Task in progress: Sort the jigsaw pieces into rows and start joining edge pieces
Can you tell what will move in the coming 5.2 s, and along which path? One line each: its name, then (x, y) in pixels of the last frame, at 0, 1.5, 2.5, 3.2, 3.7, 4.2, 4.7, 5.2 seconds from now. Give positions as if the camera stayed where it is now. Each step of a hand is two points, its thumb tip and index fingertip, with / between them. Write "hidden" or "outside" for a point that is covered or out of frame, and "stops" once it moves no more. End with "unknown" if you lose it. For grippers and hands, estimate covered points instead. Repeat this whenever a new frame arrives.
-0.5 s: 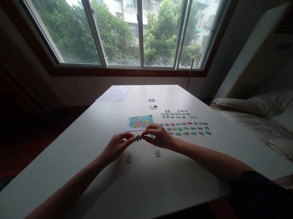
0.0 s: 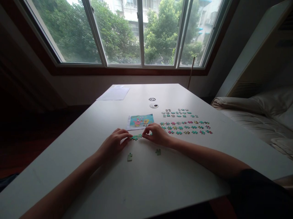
right hand: (143, 136)/(144, 136) (143, 137)/(141, 138) (159, 134)/(156, 134) (156, 140)/(153, 138) (157, 139)/(153, 137) (157, 139)/(153, 137) (157, 139)/(153, 137) (173, 120)/(169, 119)

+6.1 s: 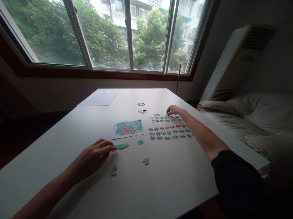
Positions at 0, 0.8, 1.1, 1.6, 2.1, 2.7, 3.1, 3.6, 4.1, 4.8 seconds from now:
teal jigsaw edge piece: (168, 114) (124, 145) (122, 148) (123, 148) (128, 144) (127, 148) stops
left hand: (110, 150)/(118, 150) (122, 149)/(122, 150) (121, 146)/(122, 149) (121, 149)/(122, 151) (116, 152)/(121, 149) (116, 153)/(124, 151) (116, 153)/(124, 152) (117, 153)/(124, 152) (117, 153)/(125, 151) (117, 153)/(126, 150)
right hand: (167, 115)/(167, 114) (126, 145)/(128, 144) (126, 151)/(127, 149) (128, 153)/(124, 147) (131, 147)/(130, 142) (130, 149)/(129, 144) (128, 149)/(128, 146) (128, 149)/(128, 146) (130, 146)/(128, 146) (128, 149)/(128, 146)

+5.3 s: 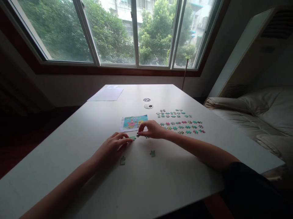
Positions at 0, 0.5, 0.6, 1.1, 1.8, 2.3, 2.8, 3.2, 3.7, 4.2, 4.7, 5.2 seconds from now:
teal jigsaw edge piece: (138, 134) (170, 105) (170, 106) (171, 107) stops
green-teal jigsaw edge piece: (183, 113) (183, 113) (183, 113) (183, 113) (183, 113) (183, 113) (183, 113) (183, 113) (180, 112) (157, 119) (134, 138) (133, 137)
left hand: (127, 143)/(134, 141) (127, 142)/(134, 140) (127, 142)/(134, 140) (127, 142)/(134, 139) (128, 143)/(134, 139) (129, 142)/(135, 138) (128, 143)/(135, 139) (130, 143)/(135, 139) (130, 142)/(135, 139) (129, 143)/(133, 139) (133, 143)/(133, 143) (132, 140)/(134, 142)
right hand: (139, 134)/(139, 133) (169, 106)/(169, 106) (169, 107)/(169, 107) (168, 109)/(168, 109) (180, 107)/(179, 107) (194, 116)/(192, 114) (192, 116)/(191, 114) (182, 111)/(181, 110) (180, 113)/(180, 111) (159, 121)/(156, 119) (137, 139)/(137, 137) (138, 138)/(137, 137)

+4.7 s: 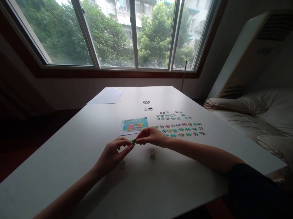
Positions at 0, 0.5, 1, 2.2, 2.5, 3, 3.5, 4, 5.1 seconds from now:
green-teal jigsaw edge piece: (134, 142) (133, 140) (139, 130) (138, 141) stops
left hand: (133, 147)/(133, 147) (132, 144)/(133, 146) (122, 146)/(125, 144) (124, 148)/(131, 145) (124, 148)/(131, 145) (123, 148)/(131, 145) (124, 147)/(130, 145) stops
right hand: (136, 143)/(136, 141) (138, 142)/(136, 141) (144, 131)/(144, 131) (141, 140)/(139, 140) (140, 141)/(139, 140) (141, 141)/(140, 140) (142, 140)/(141, 139) stops

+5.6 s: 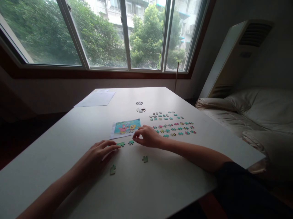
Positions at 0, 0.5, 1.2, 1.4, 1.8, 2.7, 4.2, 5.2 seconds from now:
green-teal jigsaw edge piece: (182, 118) (182, 118) (183, 117) (181, 115) (142, 136) (122, 145) stops
left hand: (115, 152)/(121, 148) (114, 152)/(120, 148) (114, 153)/(120, 149) (114, 153)/(120, 149) (119, 151)/(123, 151) (121, 148)/(123, 150) (115, 152)/(121, 146) (115, 152)/(122, 145)
right hand: (135, 139)/(134, 140) (181, 115)/(180, 115) (184, 118)/(185, 118) (180, 115)/(181, 115) (142, 134)/(140, 133) (125, 150)/(122, 144) (125, 148)/(127, 143) (129, 147)/(130, 143)

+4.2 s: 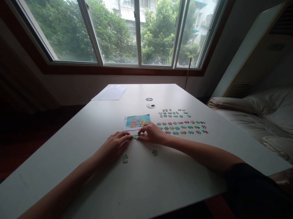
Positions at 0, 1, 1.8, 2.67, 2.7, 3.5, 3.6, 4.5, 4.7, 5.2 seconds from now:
left hand: (128, 141)/(133, 137) (128, 141)/(134, 136) (130, 141)/(136, 136) (130, 142)/(137, 137) (130, 142)/(137, 137) (122, 139)/(127, 137) stops
right hand: (137, 138)/(138, 135) (141, 138)/(141, 135) (140, 138)/(141, 135) (142, 136)/(141, 137) (142, 136)/(141, 137) (144, 134)/(142, 134) (144, 133)/(143, 133) (152, 135)/(151, 134) stops

